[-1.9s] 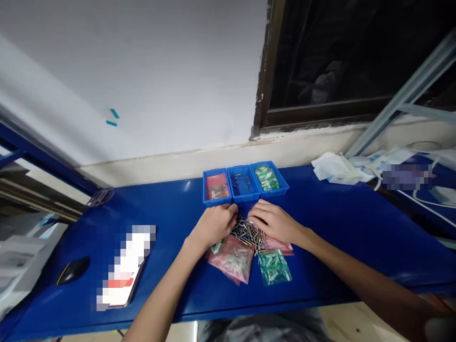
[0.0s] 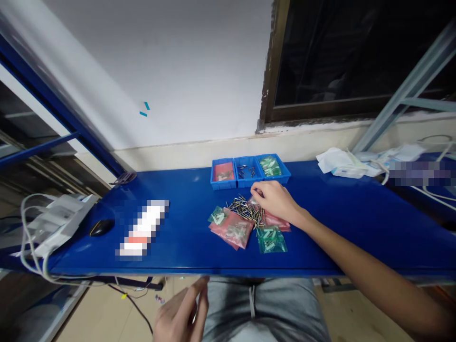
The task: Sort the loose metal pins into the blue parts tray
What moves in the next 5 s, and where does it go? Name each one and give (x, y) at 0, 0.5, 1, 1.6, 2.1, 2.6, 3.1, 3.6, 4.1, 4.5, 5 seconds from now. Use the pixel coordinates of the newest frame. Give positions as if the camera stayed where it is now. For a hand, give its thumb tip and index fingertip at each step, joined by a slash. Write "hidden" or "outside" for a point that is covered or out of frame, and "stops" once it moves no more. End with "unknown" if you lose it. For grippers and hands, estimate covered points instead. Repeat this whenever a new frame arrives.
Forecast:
small metal pin: hidden hidden (253, 198) (249, 183) (250, 187) stops
left hand: (203, 291)/(208, 279) (202, 277)/(205, 264) (253, 152)/(255, 154) (248, 186)/(247, 184) (247, 188)/(247, 187) (247, 189)/(247, 188) (246, 190)/(246, 188) (248, 192)/(249, 188) (247, 191)/(246, 190) (247, 189)/(247, 187) (248, 188)/(248, 187)
right hand: (256, 191)/(254, 197) (252, 204)/(253, 206) (252, 201)/(254, 202) (251, 179)/(251, 182) (254, 187)/(253, 190) (257, 187)/(257, 191) (256, 187)/(256, 192) (254, 187)/(254, 191) (251, 190)/(250, 191) stops

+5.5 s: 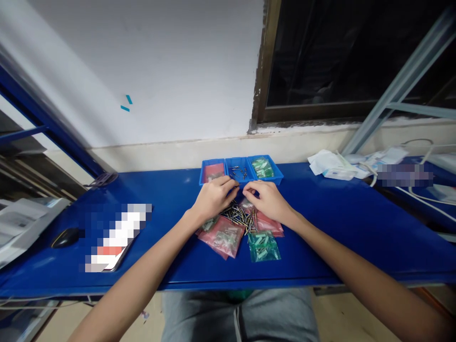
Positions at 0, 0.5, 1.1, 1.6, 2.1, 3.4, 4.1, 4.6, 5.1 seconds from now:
small metal pin: (241, 190) (241, 193) (242, 190) (241, 191) (250, 165) hidden hidden hidden hidden
left hand: (238, 189)/(239, 187) (242, 191)/(243, 190) (240, 192)/(244, 189) (240, 190)/(245, 185) (222, 179)/(225, 176) (232, 195)/(234, 195) (230, 197)/(237, 198) (228, 196)/(234, 199) unknown
right hand: (245, 191)/(244, 196) (243, 196)/(242, 198) (243, 192)/(242, 198) (242, 193)/(240, 194) (253, 166)/(251, 168) (243, 202)/(242, 203) stops

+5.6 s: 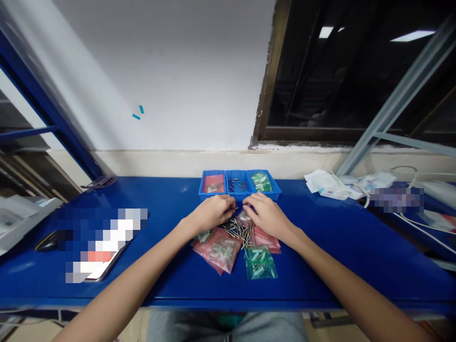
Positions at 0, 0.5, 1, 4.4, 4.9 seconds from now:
left hand: (231, 209)/(232, 210) (239, 210)/(242, 205) (240, 199)/(237, 200) unknown

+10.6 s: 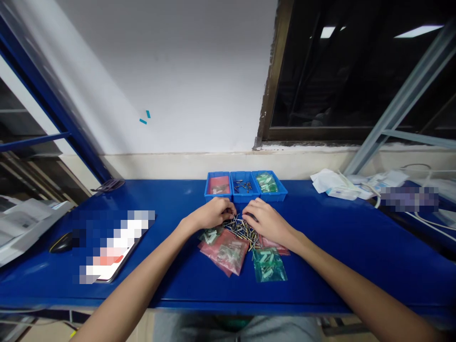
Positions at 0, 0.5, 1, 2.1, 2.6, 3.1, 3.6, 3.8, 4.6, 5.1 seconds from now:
small metal pin: (234, 216) (233, 211) (244, 208) (243, 208) (244, 206) (248, 190) hidden hidden hidden hidden
left hand: (232, 215)/(236, 217) (235, 209)/(233, 213) (243, 210)/(245, 207) (245, 210)/(246, 207) (245, 205)/(244, 205) (236, 197)/(237, 194) (233, 196)/(236, 193) (235, 194)/(238, 194) (236, 202)/(241, 200) (238, 216)/(238, 217)
right hand: (245, 214)/(244, 219) (243, 216)/(242, 219) (248, 210)/(247, 216) (248, 208)/(246, 212) (245, 210)/(243, 213) (252, 192)/(249, 198) (265, 194)/(260, 193) (262, 196)/(258, 194) (259, 198)/(254, 198) (250, 210)/(248, 214)

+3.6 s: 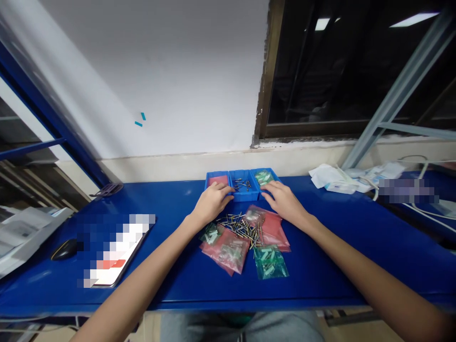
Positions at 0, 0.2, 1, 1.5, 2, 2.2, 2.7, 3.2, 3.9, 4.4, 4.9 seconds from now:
small metal pin: hidden hidden hidden (239, 215) (239, 212) (241, 207) (243, 203) (246, 202) stops
left hand: (233, 196)/(235, 192) (234, 194)/(238, 193) (236, 202)/(241, 199) (239, 215)/(238, 216) (238, 211)/(238, 214) (241, 205)/(241, 207) (243, 197)/(246, 191) (245, 202)/(247, 202) (241, 198)/(250, 194) (247, 201)/(250, 200) (245, 202)/(249, 200)
right hand: (264, 192)/(259, 191) (261, 194)/(257, 192) (259, 196)/(254, 197) (250, 209)/(248, 213) (249, 209)/(247, 213) (246, 210)/(247, 213) (245, 209)/(245, 212) (250, 203)/(248, 207) stops

